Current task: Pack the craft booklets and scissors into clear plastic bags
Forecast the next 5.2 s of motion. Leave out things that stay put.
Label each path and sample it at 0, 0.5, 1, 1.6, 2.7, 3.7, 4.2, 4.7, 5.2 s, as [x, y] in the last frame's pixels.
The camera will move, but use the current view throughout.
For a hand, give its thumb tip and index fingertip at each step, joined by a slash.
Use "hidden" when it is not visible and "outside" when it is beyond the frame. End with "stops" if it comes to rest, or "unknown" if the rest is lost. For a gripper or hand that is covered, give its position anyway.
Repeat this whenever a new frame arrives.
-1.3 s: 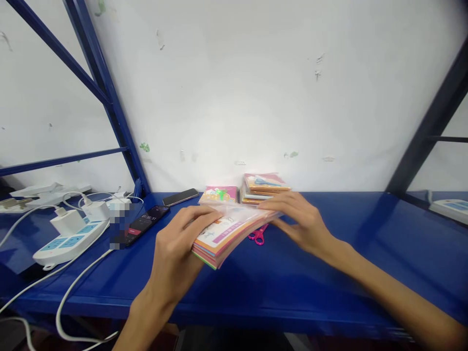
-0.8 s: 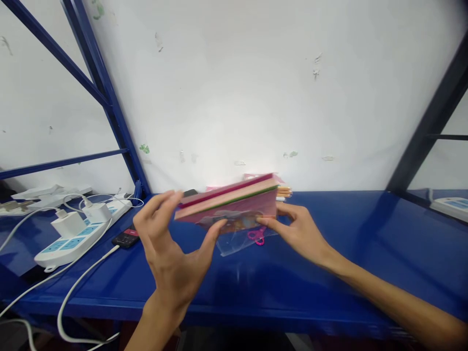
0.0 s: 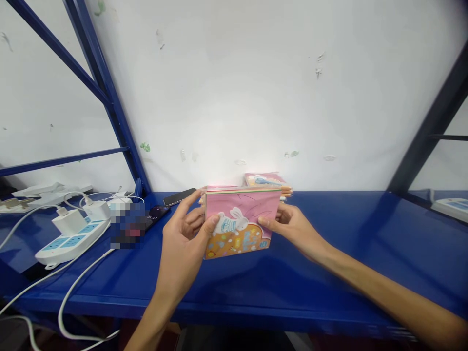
pink craft booklets in clear plastic bag: [238, 223] [238, 230] [235, 234] [236, 237] [237, 240] [235, 235] [233, 236] [231, 239] [232, 240]
small pink scissors: hidden hidden hidden hidden hidden [269, 232] [273, 180] [229, 189] [227, 212]
left hand: [220, 212]/[206, 189] [220, 218]/[218, 202] [217, 218]/[211, 204] [214, 226]/[213, 202] [218, 224]/[214, 201] [213, 223]/[218, 206] [216, 219]/[219, 208] stops
right hand: [259, 220]/[251, 210] [263, 211]/[254, 206] [261, 193]/[257, 192] [269, 194]/[261, 191] [260, 211]/[241, 194] [269, 235]/[275, 234] [279, 191]/[279, 195] [225, 204]/[231, 199] [225, 210]/[231, 217]

